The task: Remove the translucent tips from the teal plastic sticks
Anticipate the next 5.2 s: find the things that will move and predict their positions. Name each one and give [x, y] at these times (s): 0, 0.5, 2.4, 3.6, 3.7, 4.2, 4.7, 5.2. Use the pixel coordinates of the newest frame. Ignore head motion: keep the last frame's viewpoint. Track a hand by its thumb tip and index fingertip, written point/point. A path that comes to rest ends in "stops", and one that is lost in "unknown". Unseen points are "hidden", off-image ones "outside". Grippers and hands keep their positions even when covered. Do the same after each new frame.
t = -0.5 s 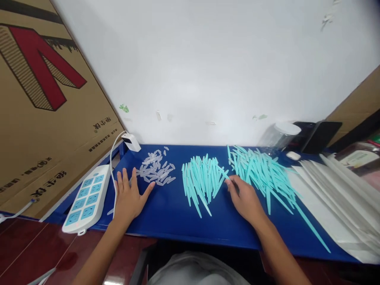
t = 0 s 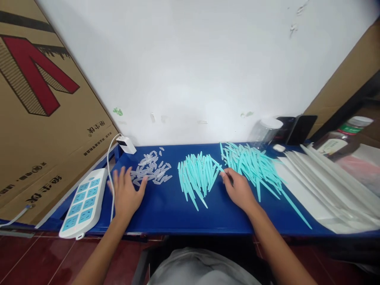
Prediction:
pile of translucent tips: [150, 169] [153, 166] [153, 158] stops
left hand: [145, 178]/[130, 167] [162, 174]/[151, 161] [177, 149]/[179, 157] [181, 151]/[181, 158] stops

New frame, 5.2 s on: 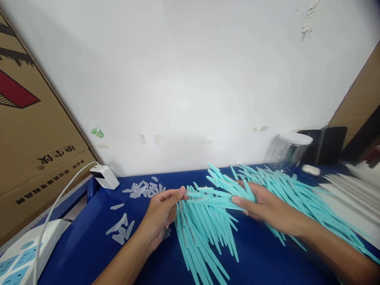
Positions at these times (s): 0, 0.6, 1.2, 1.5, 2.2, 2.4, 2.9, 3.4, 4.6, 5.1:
bunch of teal plastic sticks: [230, 192] [229, 197] [233, 188] [232, 190] [232, 188] [233, 189] [233, 187] [231, 191] [234, 184] [233, 185]
handful of translucent tips: hidden hidden [173, 206] [178, 203] [176, 198] [173, 197] [173, 196] [175, 202] [171, 202] [170, 200]
left hand: [185, 188]/[187, 199] [187, 190]/[187, 214] [180, 194]/[189, 200] [187, 194]/[189, 192] [187, 189]/[185, 194] [187, 188]/[187, 190] [188, 192]/[187, 189] [195, 197]/[194, 200] [185, 204]/[176, 204] [181, 200]/[175, 204]
right hand: [234, 196]/[231, 185] [230, 203]/[225, 193] [230, 196]/[239, 198] [230, 198]/[239, 198] [231, 198]/[243, 199] [233, 197]/[244, 199] [233, 195]/[240, 197] [230, 199]/[234, 195] [233, 190]/[243, 195] [233, 192]/[244, 196]

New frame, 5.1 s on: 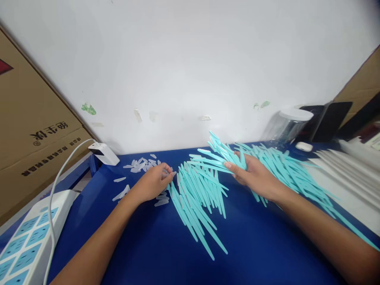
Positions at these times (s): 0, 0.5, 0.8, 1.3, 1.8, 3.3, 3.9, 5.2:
bunch of teal plastic sticks: [226, 158] [226, 159] [226, 158] [226, 159] [225, 162] [223, 171] [224, 167] [224, 163]
left hand: [177, 173]/[172, 176] [177, 174]/[173, 175] [177, 179]/[175, 179] [177, 176]/[171, 181] [173, 164]/[176, 160] [179, 177]/[194, 174] [182, 169]/[183, 167] [171, 156]/[170, 172]
right hand: [225, 164]/[234, 168] [225, 163]/[233, 168] [225, 164]/[234, 168] [225, 164]/[235, 168] [225, 169]/[239, 173] [227, 176]/[237, 181] [225, 176]/[235, 176] [224, 169]/[236, 172]

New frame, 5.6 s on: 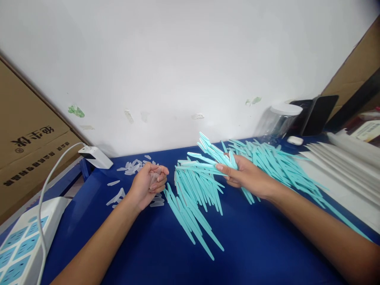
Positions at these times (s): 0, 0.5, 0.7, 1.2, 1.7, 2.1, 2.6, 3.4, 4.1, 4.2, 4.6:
bunch of teal plastic sticks: [217, 161] [217, 161] [217, 161] [216, 162] [215, 164] [211, 171] [209, 175] [208, 173] [214, 164] stops
handful of translucent tips: [156, 176] [161, 171] [160, 172] [161, 175] [161, 174] [163, 173] [166, 173] [160, 177] [156, 180] [156, 179] [159, 170]
left hand: [161, 166]/[165, 172] [169, 161]/[174, 167] [167, 161]/[172, 163] [169, 159]/[173, 161] [168, 158]/[163, 169] [173, 161]/[172, 169] [180, 170]/[177, 176] [175, 163]/[178, 170] [168, 166]/[169, 159] [168, 164]/[171, 159] [165, 160]/[175, 166]
right hand: [218, 168]/[230, 170] [217, 168]/[229, 170] [217, 169]/[228, 170] [217, 170]/[226, 171] [215, 171]/[223, 172] [214, 176]/[219, 178] [211, 182]/[216, 180] [209, 182]/[214, 179] [213, 170]/[223, 171] stops

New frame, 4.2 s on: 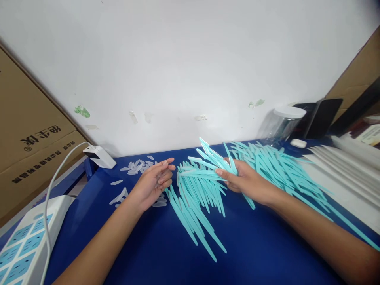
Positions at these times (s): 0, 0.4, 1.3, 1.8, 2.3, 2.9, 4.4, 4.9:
bunch of teal plastic sticks: [217, 165] [217, 166] [212, 173] [213, 173] [211, 177] [210, 179] stops
handful of translucent tips: [159, 180] [162, 171] [169, 170] [166, 171] [165, 169] [167, 172] hidden [168, 176]
left hand: [171, 165]/[174, 160] [168, 161]/[178, 167] [171, 160]/[176, 163] [171, 160]/[167, 172] [177, 164]/[179, 165] [180, 168]/[182, 166] [176, 163]/[181, 169] [176, 165]/[180, 167]
right hand: [216, 172]/[226, 173] [217, 173]/[225, 174] [215, 180]/[216, 177] [215, 181]/[217, 178] [214, 184]/[217, 183] [214, 185]/[219, 186] [213, 191]/[216, 189] [213, 190]/[215, 187]

